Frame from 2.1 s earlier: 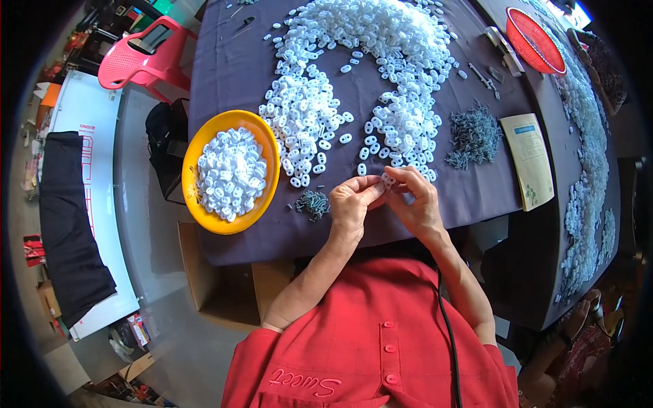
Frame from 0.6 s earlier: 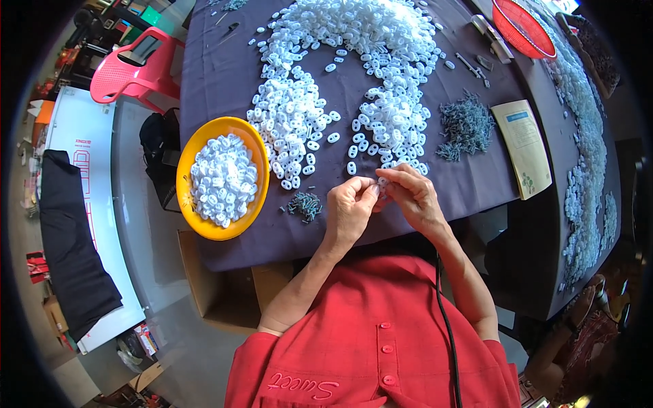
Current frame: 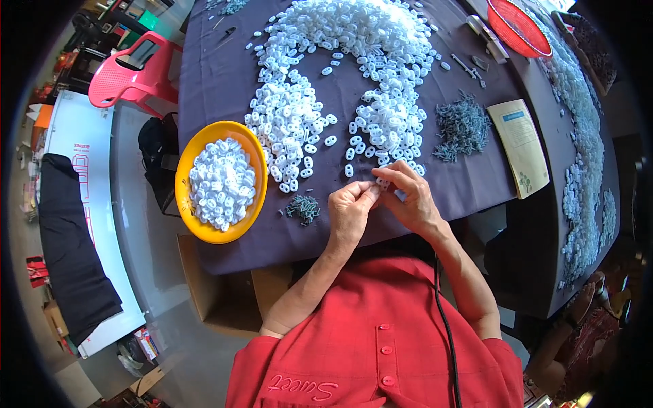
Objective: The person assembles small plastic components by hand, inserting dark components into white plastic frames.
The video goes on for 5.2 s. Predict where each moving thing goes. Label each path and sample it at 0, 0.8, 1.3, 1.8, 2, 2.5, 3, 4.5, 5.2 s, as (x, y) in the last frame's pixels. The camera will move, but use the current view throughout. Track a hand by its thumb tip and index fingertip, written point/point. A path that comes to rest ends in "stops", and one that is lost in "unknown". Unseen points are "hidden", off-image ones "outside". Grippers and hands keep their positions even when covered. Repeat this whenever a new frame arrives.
right hand: (382, 194)/(376, 170) (379, 200)/(377, 179) (380, 199)/(379, 178) (378, 191)/(382, 187) (379, 189)/(378, 190) (379, 189)/(377, 192) (378, 185)/(377, 190) (372, 196)/(372, 177) (371, 200)/(371, 185)

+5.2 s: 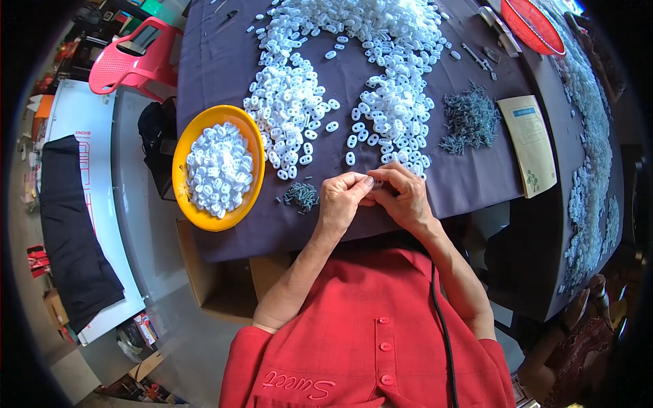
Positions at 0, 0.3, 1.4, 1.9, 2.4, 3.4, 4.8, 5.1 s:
white oval plastic frame: (377, 183) (374, 185) (363, 180) (325, 172) (314, 169) hidden hidden hidden
left hand: (370, 177)/(376, 182) (367, 180)/(375, 184) (356, 174)/(360, 177) (314, 171)/(320, 169) (305, 167)/(312, 166) (352, 154)/(351, 151) (370, 145)/(371, 142) (400, 133)/(395, 132)
right hand: (373, 190)/(373, 174) (373, 188)/(373, 175) (377, 197)/(376, 176) (445, 158)/(442, 152) (440, 161)/(441, 156) (446, 158)/(450, 164) (442, 158)/(446, 159) (442, 158)/(445, 158)

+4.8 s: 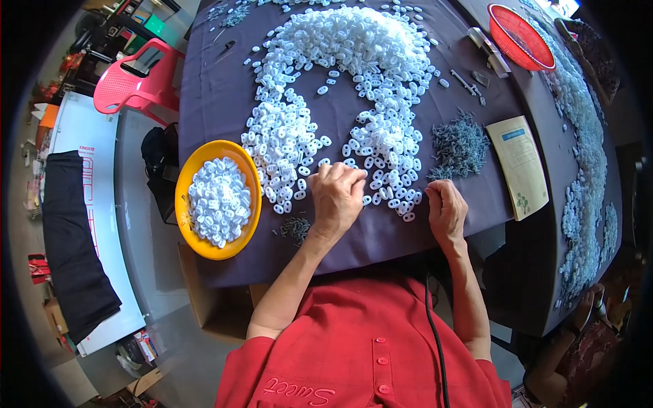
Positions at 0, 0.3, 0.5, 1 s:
left hand: (361, 180)/(362, 176) (389, 166)/(385, 165) (391, 166)/(388, 163) (384, 167)/(380, 166)

